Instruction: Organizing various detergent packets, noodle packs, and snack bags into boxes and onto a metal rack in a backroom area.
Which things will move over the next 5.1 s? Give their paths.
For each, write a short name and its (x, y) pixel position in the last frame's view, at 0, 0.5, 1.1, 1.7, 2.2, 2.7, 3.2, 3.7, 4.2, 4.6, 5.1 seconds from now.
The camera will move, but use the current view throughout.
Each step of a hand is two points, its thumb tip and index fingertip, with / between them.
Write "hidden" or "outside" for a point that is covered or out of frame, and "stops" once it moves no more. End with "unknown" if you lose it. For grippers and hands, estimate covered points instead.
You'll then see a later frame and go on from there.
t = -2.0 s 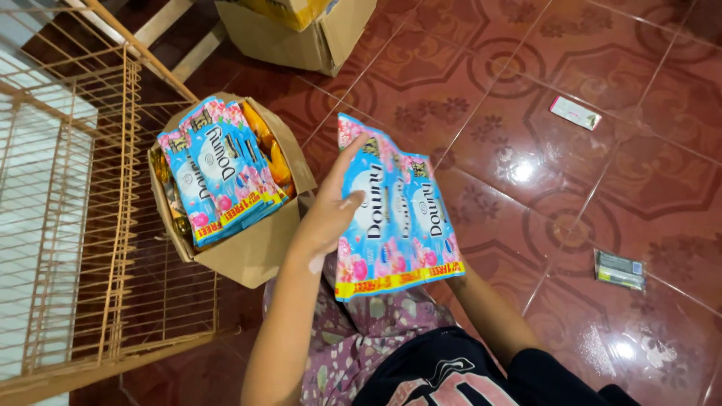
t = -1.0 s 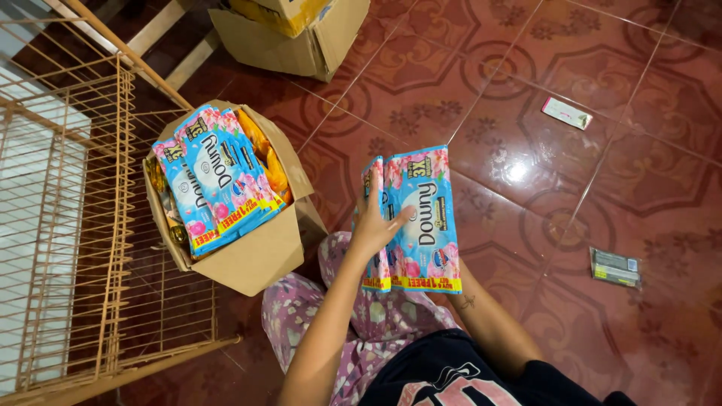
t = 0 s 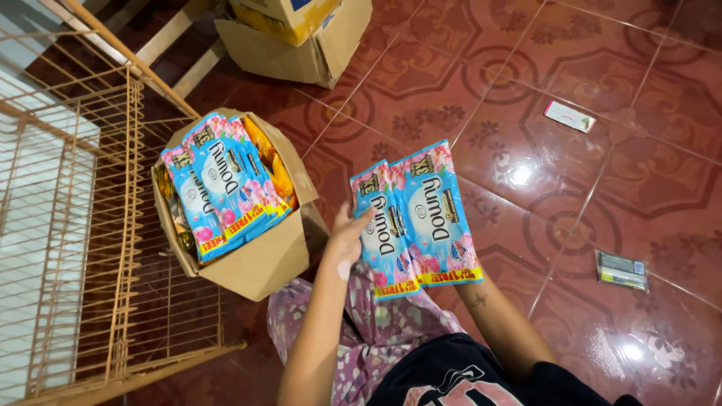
strip of blue Downy sachets: (415, 223) (405, 219) (417, 208) (403, 225) (352, 203) (404, 215) (392, 222) (404, 226) (429, 226) (416, 220) (387, 226)
left hand: (373, 209)/(364, 195) (368, 200)/(371, 186) (425, 178)/(417, 167) (378, 193)/(379, 187) (327, 187)/(323, 174) (383, 197)/(372, 163) (368, 205)/(374, 178) (434, 210)/(427, 175) (353, 204)/(371, 196) (367, 216)/(375, 206) (355, 218)/(360, 202)
right hand: (412, 202)/(390, 202) (425, 193)/(393, 194) (413, 204)/(412, 182) (398, 208)/(397, 181) (411, 194)/(394, 185) (401, 192)/(397, 168) (403, 195)/(391, 189) (428, 205)/(420, 185) (438, 198)/(421, 180) (441, 209)/(431, 185) (403, 196)/(396, 186)

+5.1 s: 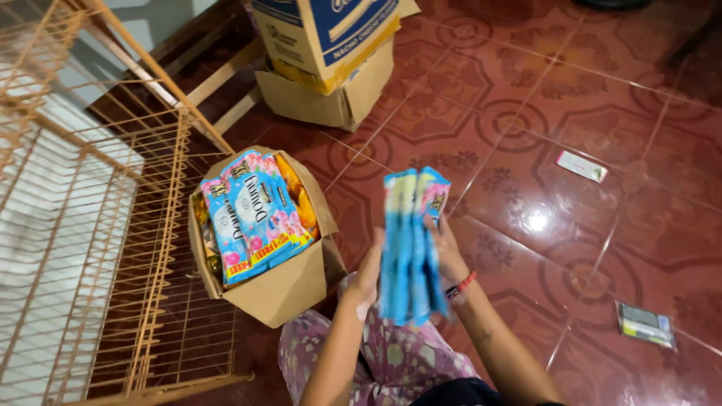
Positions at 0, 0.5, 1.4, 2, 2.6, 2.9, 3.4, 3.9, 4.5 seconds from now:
strip of blue Downy sachets: (412, 246) (352, 261) (220, 219) (240, 212) (244, 211) (239, 210) (247, 208) (244, 203) (230, 186)
small cardboard box of detergent sachets: (263, 241) (263, 241) (263, 241) (263, 241) (272, 229) (270, 225) (278, 224) (276, 218) (266, 188)
left hand: (383, 235)/(386, 222) (341, 269)/(338, 245) (217, 207)/(172, 199) (248, 199)/(217, 183) (244, 197)/(218, 184) (225, 201)/(199, 186) (252, 199)/(223, 182) (223, 193)/(202, 181) (212, 166)/(188, 153)
right hand: (427, 219)/(421, 209) (355, 242)/(358, 207) (246, 239)/(235, 221) (272, 196)/(267, 164) (277, 192)/(270, 162) (276, 191)/(273, 163) (267, 192)/(256, 168) (276, 188)/(266, 166) (283, 125)/(279, 109)

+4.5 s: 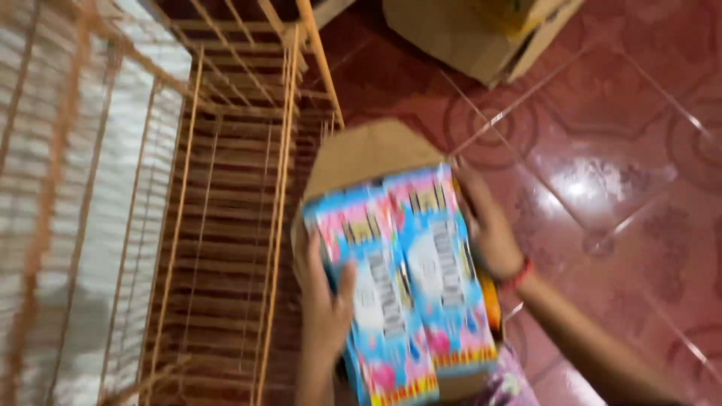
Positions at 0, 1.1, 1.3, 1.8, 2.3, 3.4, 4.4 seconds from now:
strip of blue Downy sachets: (370, 293) (368, 211) (381, 266) (403, 282) (414, 280) (434, 222) hidden
small cardboard box of detergent sachets: (397, 271) (397, 196) (405, 255) (427, 289) (436, 294) (455, 228) hidden
left hand: (352, 261)/(318, 225) (374, 223)/(328, 194) (364, 246)/(323, 216) (404, 288)/(354, 251) (394, 283)/(348, 264) (386, 242)/(353, 225) outside
right hand: (455, 201)/(452, 169) (453, 179)/(445, 145) (462, 198)/(457, 164) (444, 286)/(463, 239) (460, 281)/(475, 246) (485, 241)/(492, 201) unknown

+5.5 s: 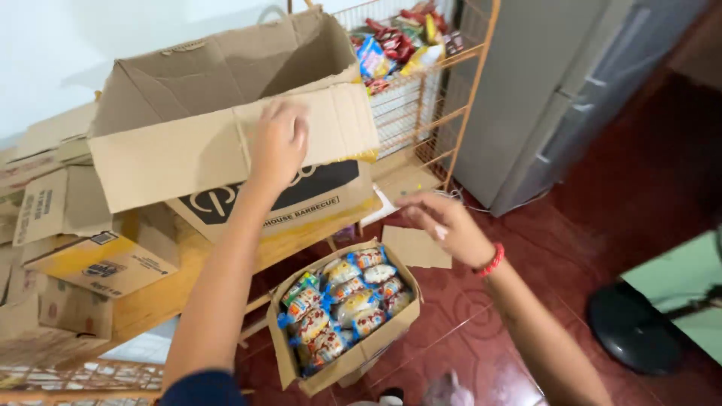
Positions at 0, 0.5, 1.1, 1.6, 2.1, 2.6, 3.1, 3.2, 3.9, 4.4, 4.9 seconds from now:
large open cardboard box of snacks: (243, 135) (209, 148) (224, 232) (258, 276) (246, 295) (248, 281) (281, 290) (280, 288) (288, 246) stops
left hand: (300, 120)/(304, 113) (245, 166)/(250, 181) (300, 254)/(292, 250) (272, 311)/(260, 324) (245, 362)/(257, 376) (234, 365)/(250, 380) (265, 324)/(276, 341) (268, 328)/(275, 344) (243, 247)/(237, 252) (259, 265)/(262, 262) (261, 264)/(262, 259)
right hand: (411, 212)/(398, 206) (333, 138)/(324, 126) (329, 203)/(344, 204) (343, 174)/(342, 168) (338, 204)/(350, 206) (339, 202)/(360, 211) (362, 205)/(365, 214) (363, 210)/(380, 216) (354, 171)/(364, 161) (298, 232)/(293, 223) (333, 241)/(296, 238)

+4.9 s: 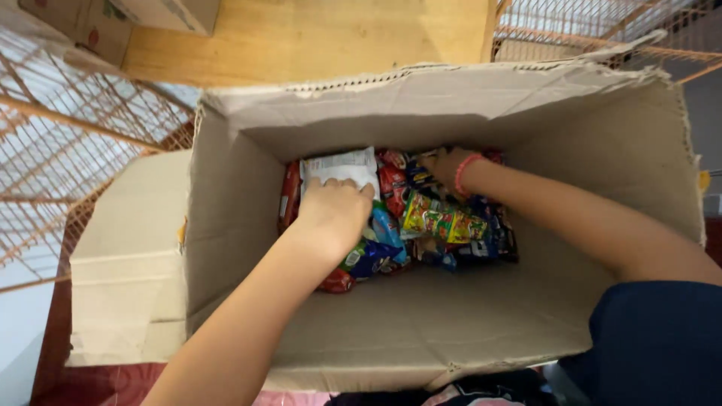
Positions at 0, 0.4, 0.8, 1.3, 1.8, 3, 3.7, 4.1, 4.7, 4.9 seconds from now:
blue Nissin Ramen pack: outside outside outside outside outside outside outside (603, 68) (702, 51) outside
left hand: (354, 210)/(360, 197) (346, 216)/(350, 202) (330, 217)/(334, 203) (341, 213)/(347, 204) (333, 250)/(346, 225) (576, 210)/(588, 185) (478, 172)/(481, 165) (480, 177)/(483, 163) (481, 153)/(433, 125) (517, 144)/(485, 124)
right hand: (461, 192)/(418, 155) (390, 177)/(380, 168) (388, 269)/(384, 244) (377, 228)/(367, 219) (406, 246)/(386, 226) (685, 229)/(657, 223) (619, 196)/(598, 189) (513, 110)/(506, 72) (534, 64)/(538, 70) (558, 76)/(535, 83)

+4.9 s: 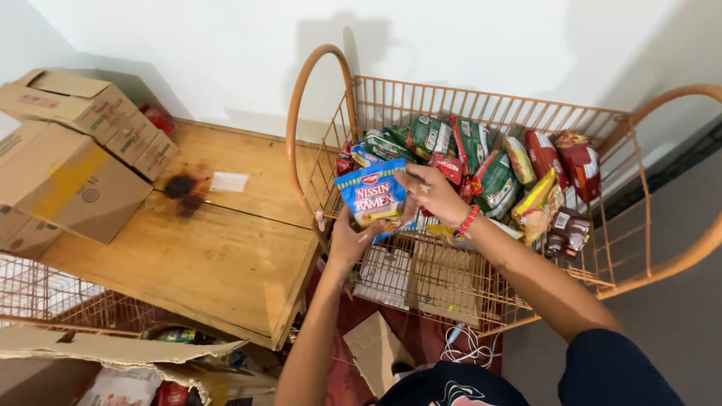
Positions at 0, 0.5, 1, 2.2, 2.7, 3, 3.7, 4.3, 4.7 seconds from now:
blue Nissin Ramen pack: (377, 197) (358, 213) (366, 226) outside (121, 312) (146, 317) (185, 288) (291, 244) (301, 250)
blue Nissin Ramen pack: (365, 155) (405, 151) (398, 128) (195, 264) (280, 256) (289, 248) hidden hidden hidden
left hand: (383, 221)/(368, 202) (355, 226)/(346, 218) (342, 244)/(359, 225) (34, 356)/(30, 337) (169, 313)/(153, 322) (191, 315)/(168, 327) (131, 327)/(78, 327) (172, 360)/(162, 320) (189, 349)/(184, 313)
right hand: (397, 179)/(390, 181) (410, 176)/(418, 154) (429, 142)/(428, 136) (207, 272)/(213, 236) (271, 261)/(276, 244) (274, 259)/(287, 228) (223, 302)/(226, 263) (311, 244)/(313, 218) (332, 283)/(303, 273)

